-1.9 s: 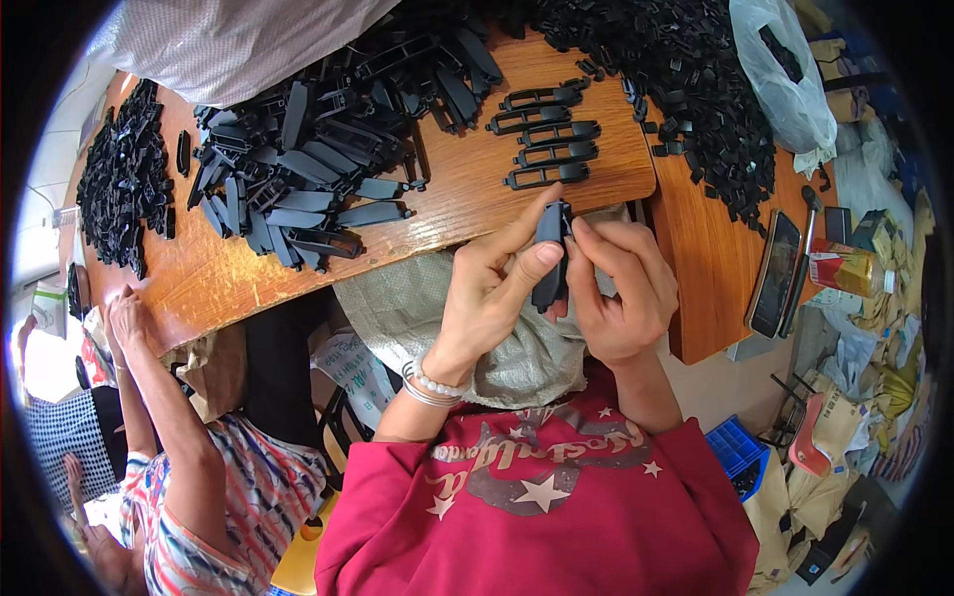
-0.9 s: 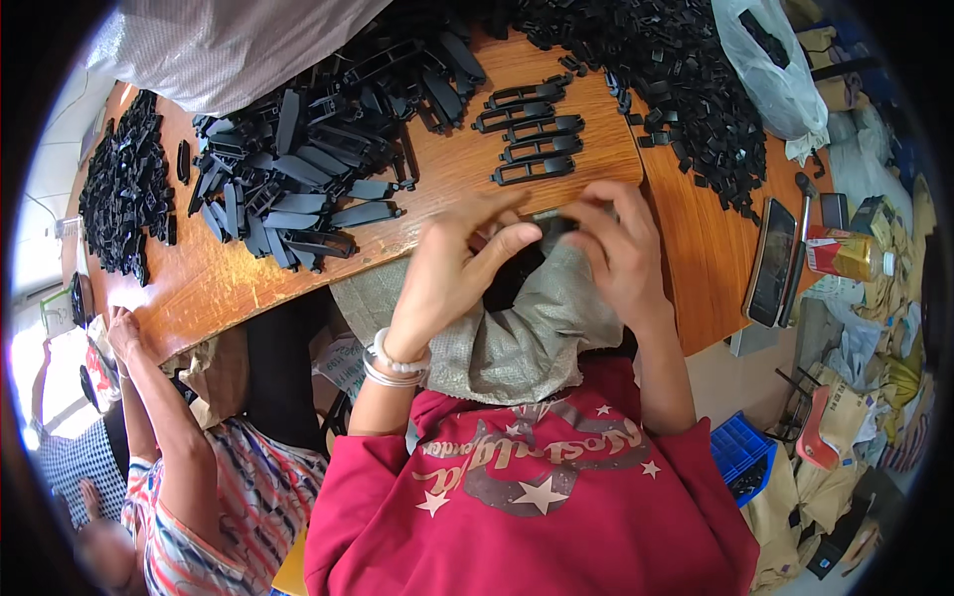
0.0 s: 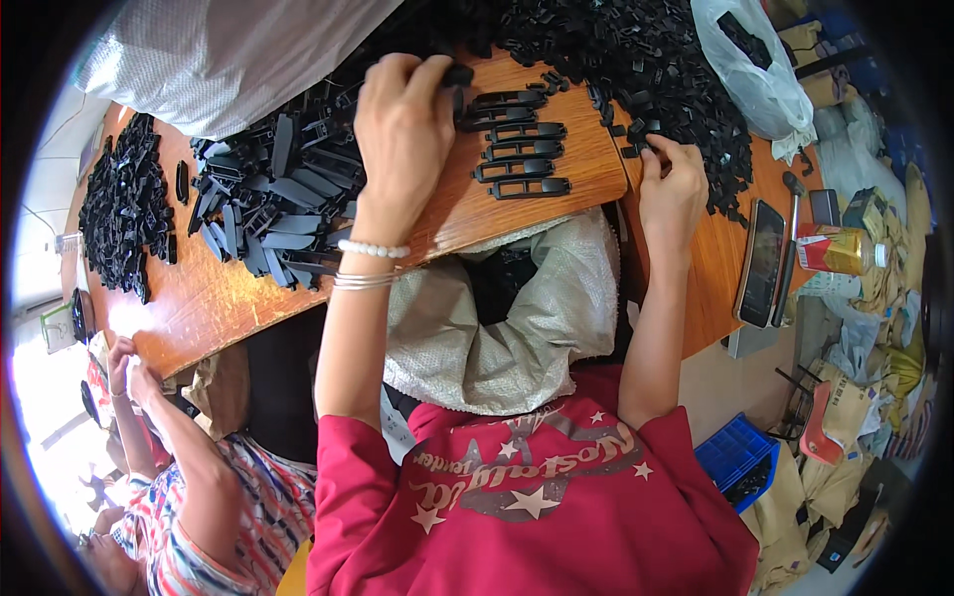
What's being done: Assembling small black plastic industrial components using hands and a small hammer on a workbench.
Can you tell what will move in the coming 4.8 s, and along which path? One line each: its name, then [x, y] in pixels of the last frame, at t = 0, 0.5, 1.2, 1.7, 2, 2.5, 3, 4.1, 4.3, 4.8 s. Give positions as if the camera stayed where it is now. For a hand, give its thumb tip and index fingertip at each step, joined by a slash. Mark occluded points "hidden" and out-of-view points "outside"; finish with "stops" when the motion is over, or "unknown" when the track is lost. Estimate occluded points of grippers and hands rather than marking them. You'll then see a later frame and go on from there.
small hammer with metal shaft: [790, 235] [790, 235] [790, 235] [790, 235] [790, 235] [790, 235] [790, 235] [665, 248] [601, 255] [635, 232]
black plastic handle piece: [455, 86] [447, 187] [497, 250] [509, 257] [519, 256] [498, 270] [526, 189] [541, 195] [526, 200] [522, 192]
small black plastic clip: hidden [638, 139] [648, 156] [532, 222] [523, 223] hidden hidden hidden hidden hidden
left hand: [440, 87]/[445, 61] [422, 171]/[454, 154] [467, 222]/[517, 212] [475, 228]/[531, 247] [494, 235]/[531, 235] [478, 239]/[517, 278] [514, 245]/[520, 217] [508, 212]/[507, 195] stops
right hand: [650, 153]/[650, 141] [642, 145]/[646, 137] [640, 155]/[654, 156] [543, 231]/[543, 210] [534, 240]/[534, 218] [523, 270]/[507, 234] [739, 251]/[742, 234] [676, 293]/[679, 240] [613, 306]/[613, 255] [639, 281]/[635, 230]

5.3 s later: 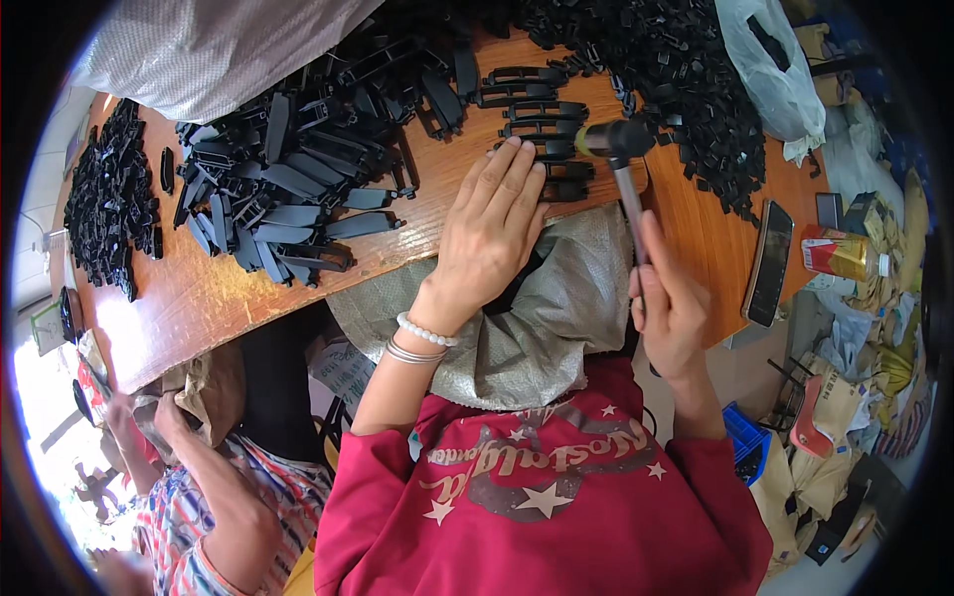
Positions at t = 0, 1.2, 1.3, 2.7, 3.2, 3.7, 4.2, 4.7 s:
small hammer with metal shaft: [634, 213] [626, 168] [623, 165] [585, 121] [593, 102] [807, 217] [801, 224] [800, 230]
black plastic handle piece: [546, 110] [546, 110] [546, 110] [546, 110] [546, 110] [546, 110] [546, 110] [569, 92]
left hand: [538, 205]/[543, 164] [564, 150]/[558, 122] [563, 150]/[557, 123] [531, 127]/[506, 106] [531, 104]/[524, 75] [513, 100]/[512, 73] [524, 96]/[524, 71] [554, 102]/[546, 73]
right hand: [640, 265]/[637, 214] [649, 219]/[655, 166] [645, 220]/[647, 166] [604, 166]/[596, 115] [609, 143]/[601, 97] [798, 234]/[806, 224] [798, 239]/[803, 231] [536, 224]/[577, 180]

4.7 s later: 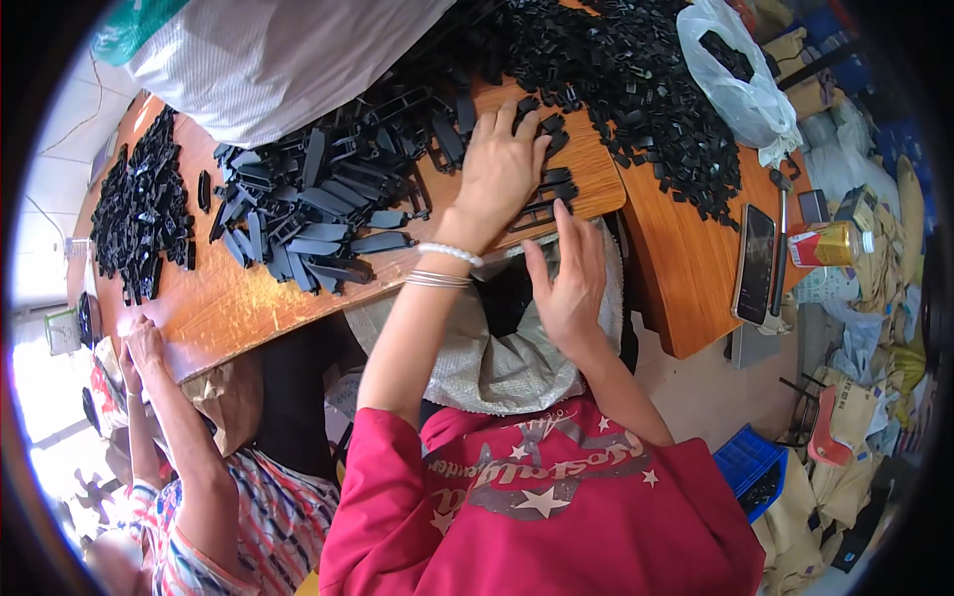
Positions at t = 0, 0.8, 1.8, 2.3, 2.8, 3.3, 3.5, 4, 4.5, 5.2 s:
black plastic handle piece: [537, 216] hidden [516, 217] [518, 222] [489, 205] [504, 209] [504, 206] [505, 205] [508, 210] [530, 213]
black plastic handle piece: [553, 145] [544, 133] [513, 158] stops
black plastic handle piece: [549, 127] [527, 126] [534, 144] stops
black plastic handle piece: hidden [499, 124] [534, 131] stops
black plastic handle piece: [522, 109] hidden [541, 118] stops
small black plastic clip: hidden hidden hidden hidden [600, 110] [547, 191] [526, 207] [520, 208] hidden hidden
small black plastic clip: hidden hidden hidden hidden hidden hidden hidden hidden [596, 115] [579, 143]
left hand: [541, 138]/[533, 113] [504, 189]/[532, 142] [531, 234]/[506, 184] [522, 242]/[516, 203] [531, 231]/[526, 194] [500, 228]/[498, 208] [502, 229]/[502, 207] [499, 229]/[501, 210] [500, 227]/[496, 212] [527, 233]/[521, 202]
right hand: [530, 244]/[562, 203] [558, 161]/[562, 127] [625, 127]/[615, 116] [621, 123]/[607, 113] [619, 123]/[609, 115] [558, 184]/[562, 178] [538, 207]/[542, 201] [534, 209]/[538, 205] [608, 112]/[597, 104] [593, 135]/[592, 127]

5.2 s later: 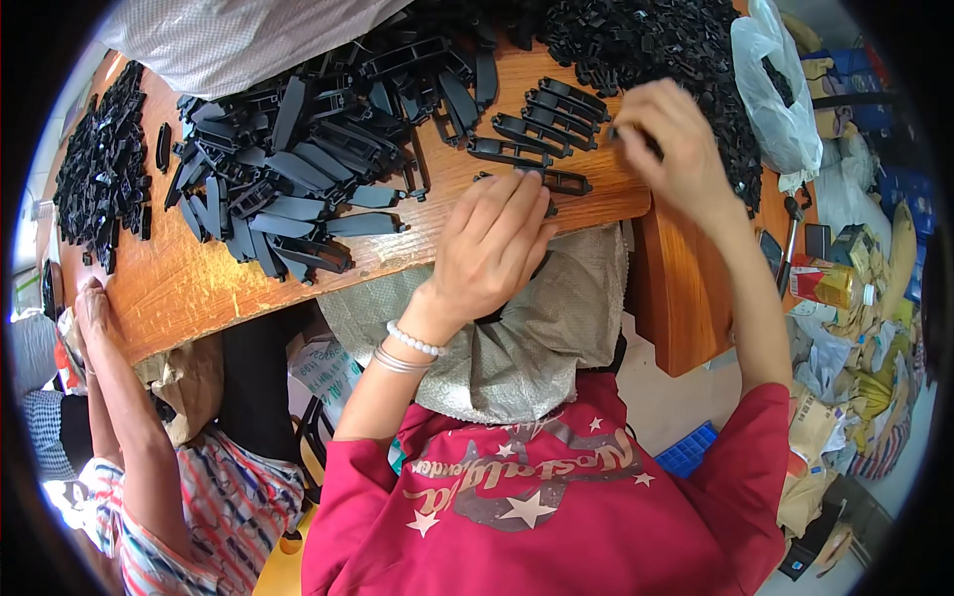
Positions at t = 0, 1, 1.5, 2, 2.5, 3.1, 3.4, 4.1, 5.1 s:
black plastic handle piece: [508, 152] [508, 152] [508, 152] [508, 152] [508, 152] [528, 164] [528, 165] [525, 159] [527, 156]
small black plastic clip: [613, 133] [568, 176] hidden hidden hidden hidden hidden hidden hidden
small black plastic clip: hidden hidden hidden [588, 51] [537, 185] [535, 149] [533, 150] [535, 150] hidden
left hand: [538, 225]/[539, 191] [547, 220]/[547, 187] [546, 224]/[543, 185] [541, 222]/[536, 180] [513, 216]/[515, 177] [514, 198]/[511, 154] [515, 201]/[511, 155] [522, 200]/[512, 158] [511, 195]/[509, 158]
right hand: [629, 127]/[631, 119] [583, 171]/[588, 166] [599, 70]/[597, 58] [590, 59]/[588, 43] [558, 175]/[546, 171] [542, 144]/[545, 144] [541, 146]/[547, 146] [546, 139]/[556, 136] [605, 77]/[584, 63]

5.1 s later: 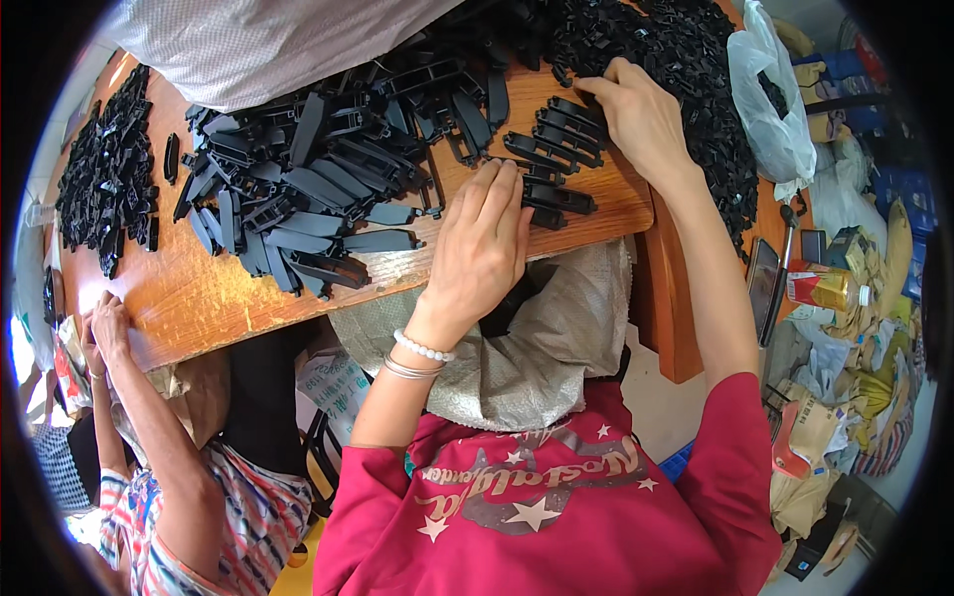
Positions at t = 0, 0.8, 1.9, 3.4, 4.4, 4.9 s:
small black plastic clip: hidden hidden [622, 104] [589, 132] [597, 170] [594, 123]
left hand: [520, 211]/[518, 176] [560, 219]/[537, 158] [558, 222]/[535, 159] [578, 199]/[558, 148] [575, 181]/[585, 150] [577, 164]/[569, 134]
right hand: [607, 95]/[587, 81] [569, 152]/[573, 149] [632, 108]/[621, 96] [604, 130]/[603, 125] [609, 186]/[602, 161] [603, 128]/[605, 117]

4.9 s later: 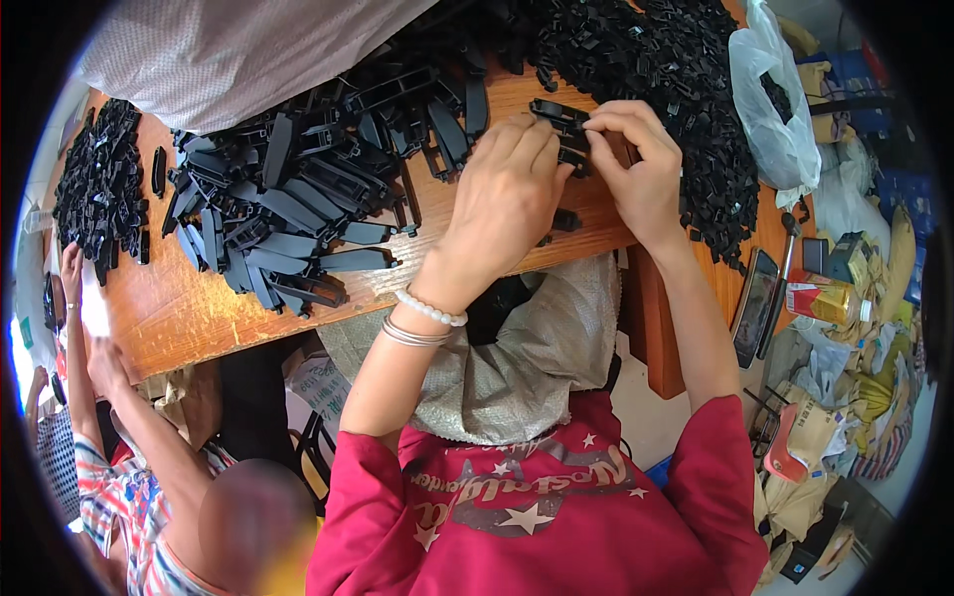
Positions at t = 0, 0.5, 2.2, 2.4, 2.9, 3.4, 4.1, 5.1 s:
black plastic handle piece: hidden hidden [536, 235] [536, 235] [536, 235] [536, 235] [536, 235] [520, 302]
black plastic handle piece: [560, 113] [560, 113] [579, 121] [580, 121] [579, 121] [577, 123] [566, 121] [566, 121]
left hand: [565, 174]/[556, 143] [573, 179]/[556, 142] [581, 169]/[564, 119] [582, 169]/[565, 119] [583, 169]/[566, 120] [581, 164]/[567, 120] [479, 184]/[479, 161] [506, 297]/[503, 275]
right hand: [593, 135]/[595, 124] [589, 140]/[586, 129] [589, 114]/[585, 105] [586, 117]/[585, 108] [583, 115]/[584, 104] [604, 140]/[591, 119] [730, 246]/[731, 238] [541, 312]/[528, 223]

